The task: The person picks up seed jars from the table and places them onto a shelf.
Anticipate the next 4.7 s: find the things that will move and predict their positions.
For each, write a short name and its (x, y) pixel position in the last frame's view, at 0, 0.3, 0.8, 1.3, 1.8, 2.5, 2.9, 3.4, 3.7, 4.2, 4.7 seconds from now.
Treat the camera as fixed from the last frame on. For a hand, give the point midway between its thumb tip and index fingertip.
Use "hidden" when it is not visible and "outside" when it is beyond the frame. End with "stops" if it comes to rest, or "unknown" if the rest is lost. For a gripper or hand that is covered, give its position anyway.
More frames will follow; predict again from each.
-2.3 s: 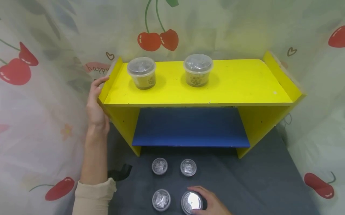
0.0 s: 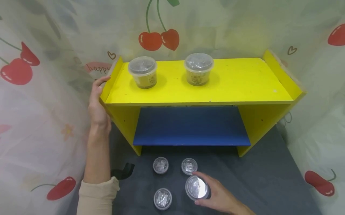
large clear seed jar with lid: (197, 188) (199, 183) (204, 171) (209, 158) (222, 144) (236, 128) (242, 113) (249, 94) (249, 84) (250, 72) (246, 66)
right hand: (193, 183) (195, 178) (200, 165) (206, 153) (218, 138) (232, 122) (238, 108) (247, 89) (248, 79) (250, 65) (247, 58)

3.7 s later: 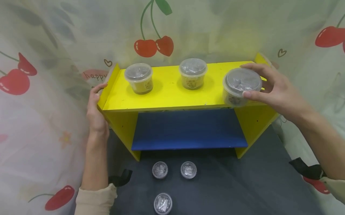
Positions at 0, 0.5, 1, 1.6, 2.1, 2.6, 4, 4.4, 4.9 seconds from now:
large clear seed jar with lid: (241, 86) (242, 75) (238, 69) stops
left hand: (105, 90) (105, 90) (104, 89) (104, 89) (102, 89) (104, 107) (135, 153) (142, 160) (151, 172)
right hand: (240, 82) (241, 68) (239, 61) (241, 61) (248, 59) (256, 58) (273, 74) (274, 77) (276, 80)

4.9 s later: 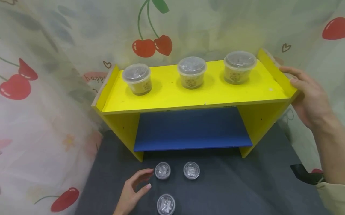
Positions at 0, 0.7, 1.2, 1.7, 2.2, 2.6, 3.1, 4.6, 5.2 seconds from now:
small clear seed jar with lid: (166, 205) (166, 205) (166, 205) (166, 205) (166, 205) (167, 204) (165, 196) (154, 160) (153, 146)
left hand: (152, 173) (159, 188) (165, 198) (169, 200) (172, 199) (173, 198) (171, 190) (157, 156) (154, 143)

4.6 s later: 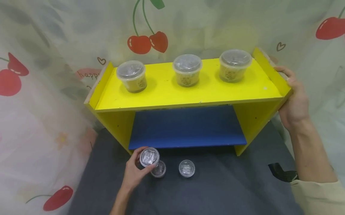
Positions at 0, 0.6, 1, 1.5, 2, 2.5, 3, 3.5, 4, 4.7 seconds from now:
small clear seed jar with lid: (149, 158) (148, 144) (148, 138) (151, 137) stops
left hand: (152, 154) (149, 141) (149, 136) (152, 135) (152, 134) (152, 133) (147, 139) (147, 151) (154, 159) (160, 164)

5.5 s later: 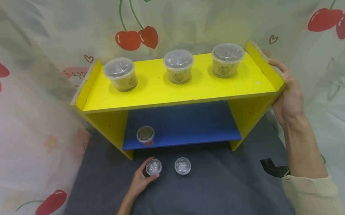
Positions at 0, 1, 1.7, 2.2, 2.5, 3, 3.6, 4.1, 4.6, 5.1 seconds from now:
small clear seed jar with lid: (154, 167) (159, 165) (162, 160) (170, 153) (174, 147) (177, 137) (179, 134) stops
left hand: (157, 163) (161, 161) (162, 156) (169, 150) (172, 145) (175, 135) (176, 132) (176, 130) (173, 133) (171, 150)

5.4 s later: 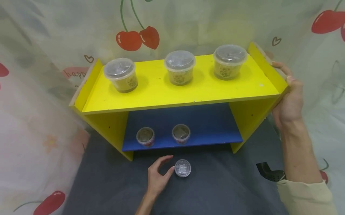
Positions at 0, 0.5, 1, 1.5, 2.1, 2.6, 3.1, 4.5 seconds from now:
small clear seed jar with lid: (183, 168) (183, 168) (183, 168) (183, 168) (184, 168) (185, 166) (191, 163) (216, 142)
left hand: (173, 159) (176, 166) (177, 168) (181, 166) (183, 165) (183, 163) (189, 160) (213, 140)

